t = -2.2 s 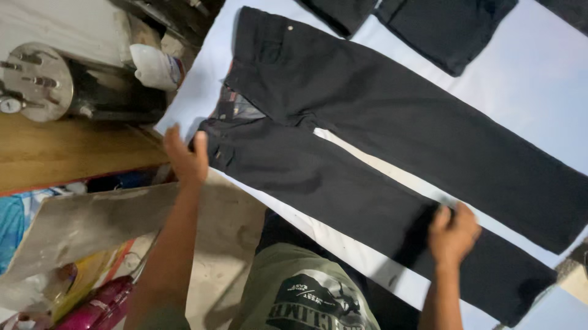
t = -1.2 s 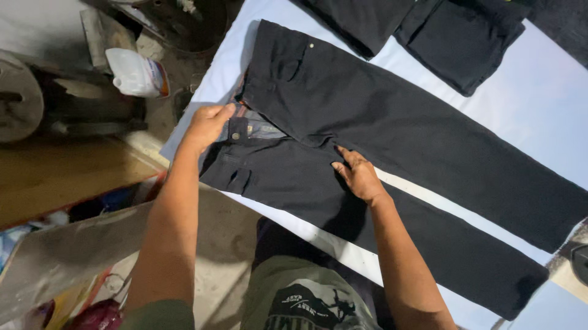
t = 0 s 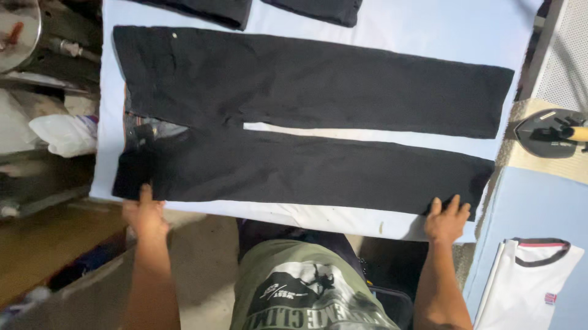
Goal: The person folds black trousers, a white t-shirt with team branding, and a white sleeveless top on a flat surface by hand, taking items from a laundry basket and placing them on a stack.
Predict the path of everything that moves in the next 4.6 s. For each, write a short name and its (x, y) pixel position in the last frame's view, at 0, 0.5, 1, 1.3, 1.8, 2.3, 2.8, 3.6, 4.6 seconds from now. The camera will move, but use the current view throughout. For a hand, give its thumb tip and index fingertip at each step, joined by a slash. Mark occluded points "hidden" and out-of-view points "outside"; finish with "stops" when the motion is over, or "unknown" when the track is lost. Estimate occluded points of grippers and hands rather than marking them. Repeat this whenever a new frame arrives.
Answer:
black trousers: (299, 119) (279, 119) (291, 118) (298, 90) (299, 69) (312, 63) (291, 52) (304, 134) (307, 146)
left hand: (148, 188)/(142, 183) (164, 206)/(156, 189) (162, 194)/(164, 180) (146, 59)/(150, 48) (173, 6)/(162, 5) (177, 21)/outside (44, 57)/(34, 51) (296, 133)/(296, 119) (289, 117)/(276, 97)
right hand: (435, 201)/(460, 196) (413, 218)/(417, 194) (450, 205)/(446, 203) (485, 137)/(484, 125) (462, 53)/(462, 55) (460, 58)/(457, 46) (529, 132)/(533, 129) (466, 170)/(473, 174) (433, 155)/(456, 141)

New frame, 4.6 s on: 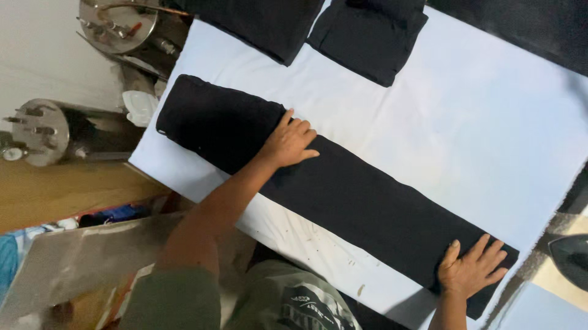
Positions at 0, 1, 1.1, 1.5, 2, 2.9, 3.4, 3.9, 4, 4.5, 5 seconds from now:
black trousers: (326, 186) (328, 171) (327, 171) (329, 163) (316, 163) (314, 168) (311, 156) (313, 157) (314, 160) (342, 175) (330, 182)
left hand: (316, 156)/(311, 134) (300, 118)/(289, 111) (305, 107)/(293, 104) (285, 82)/(274, 74) (263, 79)/(254, 81) (267, 87)/(257, 83) (194, 82)/(178, 86) (194, 91)/(176, 77) (241, 116)/(237, 96) (339, 181)/(349, 155) (399, 244)/(415, 218)
right hand: (454, 241)/(488, 237) (470, 224)/(501, 225) (469, 224)/(501, 224) (470, 223)/(501, 224) (462, 218)/(493, 215) (414, 183)/(423, 179) (339, 169)/(360, 147) (341, 159)/(358, 137) (338, 162)/(356, 140) (477, 242)/(512, 235) (486, 265)/(506, 270)

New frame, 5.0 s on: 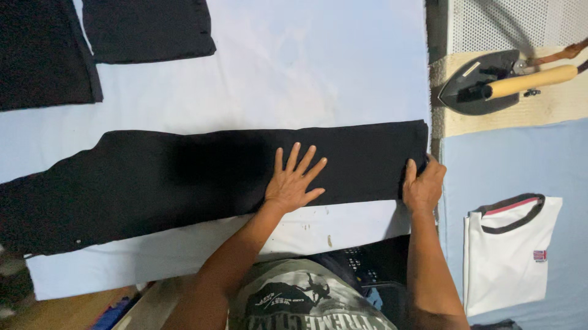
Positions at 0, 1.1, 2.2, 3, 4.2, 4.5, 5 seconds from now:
black trousers: (230, 174) (192, 186) (141, 178) (199, 167) (211, 160) (209, 158) (206, 152)
left hand: (323, 191)/(324, 159) (278, 203)/(276, 167) (165, 183)/(173, 174) (257, 185)/(259, 170) (292, 170)/(288, 146) (306, 180)/(301, 147) (318, 165)/(312, 130)
right hand: (409, 161)/(429, 154) (350, 211)/(356, 201) (279, 182)/(288, 167) (403, 177)/(419, 162) (293, 119)/(294, 117) (299, 116)/(302, 113) (321, 110)/(329, 110)

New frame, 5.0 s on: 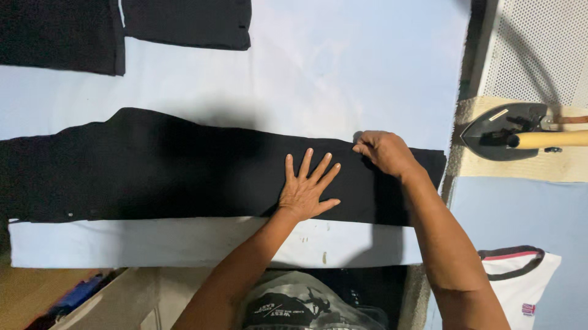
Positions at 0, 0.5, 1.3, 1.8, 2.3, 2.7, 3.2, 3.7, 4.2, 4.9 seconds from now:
black trousers: (225, 172) (228, 170) (229, 182) (236, 174) (215, 182) (221, 174) (155, 190) (167, 180) (165, 178) (163, 184)
left hand: (339, 203)/(339, 165) (335, 184)/(333, 150) (306, 152)/(289, 147) (311, 199)/(312, 167) (296, 202)/(289, 164) (295, 204)/(292, 167) (201, 178)/(236, 159) (220, 176)/(224, 171) (221, 182)/(220, 193) (202, 162)/(198, 165)
right hand: (354, 149)/(360, 147) (368, 151)/(378, 147) (316, 187)/(323, 161) (417, 220)/(450, 215) (403, 206)/(425, 209) (430, 224)/(431, 221) (222, 243)/(226, 223) (291, 223)/(312, 199) (315, 230)/(321, 199) (281, 190)/(302, 162)

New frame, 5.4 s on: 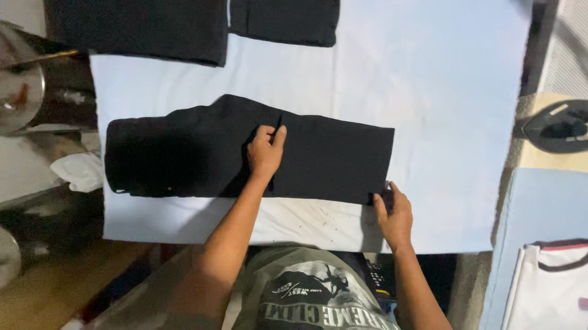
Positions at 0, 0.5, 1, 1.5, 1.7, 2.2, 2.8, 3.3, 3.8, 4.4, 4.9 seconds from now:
black trousers: (248, 154) (272, 148) (262, 145) (261, 148) (265, 157) (238, 144) (231, 143) (244, 143) (240, 135) (238, 130) (224, 132)
left hand: (284, 128)/(275, 133) (311, 141)/(302, 139) (299, 130)/(292, 134) (297, 153)/(292, 132) (296, 151)/(288, 130) (226, 128)/(245, 124) (189, 136)/(174, 135) (234, 138)/(210, 106) (250, 154)/(220, 125) (250, 158)/(221, 122) (228, 143)/(200, 117)
right hand: (374, 198)/(392, 183) (398, 178)/(400, 175) (386, 167)/(407, 147) (386, 171)/(399, 157) (394, 172)/(396, 158) (237, 144)/(244, 97) (262, 123)/(274, 92) (254, 191)/(257, 161) (235, 98)/(239, 94) (231, 84)/(235, 82) (216, 93)/(223, 89)

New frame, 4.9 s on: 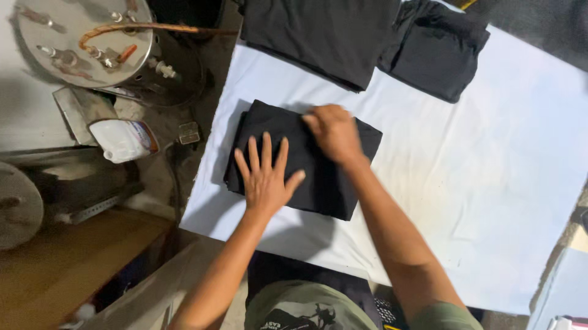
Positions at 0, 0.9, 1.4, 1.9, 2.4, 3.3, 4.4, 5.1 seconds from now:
black trousers: (303, 160) (301, 160) (289, 162) (285, 162) (283, 161) (283, 160) (284, 163) (302, 162)
left hand: (303, 173)/(284, 138) (291, 110)/(285, 93) (349, 133)/(346, 138) (358, 140)/(354, 138) (360, 127)/(354, 129) (351, 133)/(346, 140) (369, 128)/(354, 129) (291, 145)/(267, 111)
right hand: (309, 120)/(315, 117) (380, 145)/(384, 153) (348, 185)/(353, 187) (337, 194)/(347, 196) (336, 198)/(343, 200) (337, 196)/(345, 198) (339, 199)/(348, 200) (329, 143)/(350, 117)

